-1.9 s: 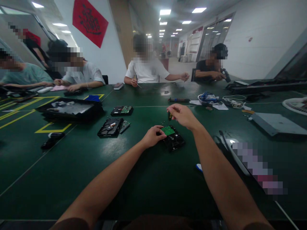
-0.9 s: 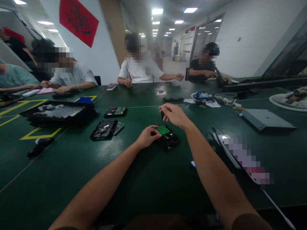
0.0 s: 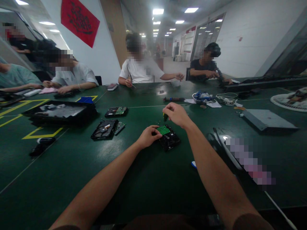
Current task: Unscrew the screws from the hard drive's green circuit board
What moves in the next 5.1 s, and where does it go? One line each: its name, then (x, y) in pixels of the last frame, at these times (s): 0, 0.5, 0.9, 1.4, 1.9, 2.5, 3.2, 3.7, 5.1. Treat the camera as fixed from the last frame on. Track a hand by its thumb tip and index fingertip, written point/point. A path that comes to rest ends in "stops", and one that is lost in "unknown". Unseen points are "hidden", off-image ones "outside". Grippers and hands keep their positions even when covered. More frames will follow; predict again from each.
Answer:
yellow and black screwdriver: (165, 118) (163, 118) (163, 118) (164, 118) (164, 118) (166, 112) (166, 106) (174, 93) (159, 119)
right hand: (164, 109)/(164, 112) (161, 110)/(163, 112) (160, 110)/(158, 112) (160, 110)/(159, 114) (162, 108)/(163, 111) (161, 114)/(161, 112) (163, 100)/(165, 100) (170, 87)/(170, 92) (159, 122)/(159, 122)

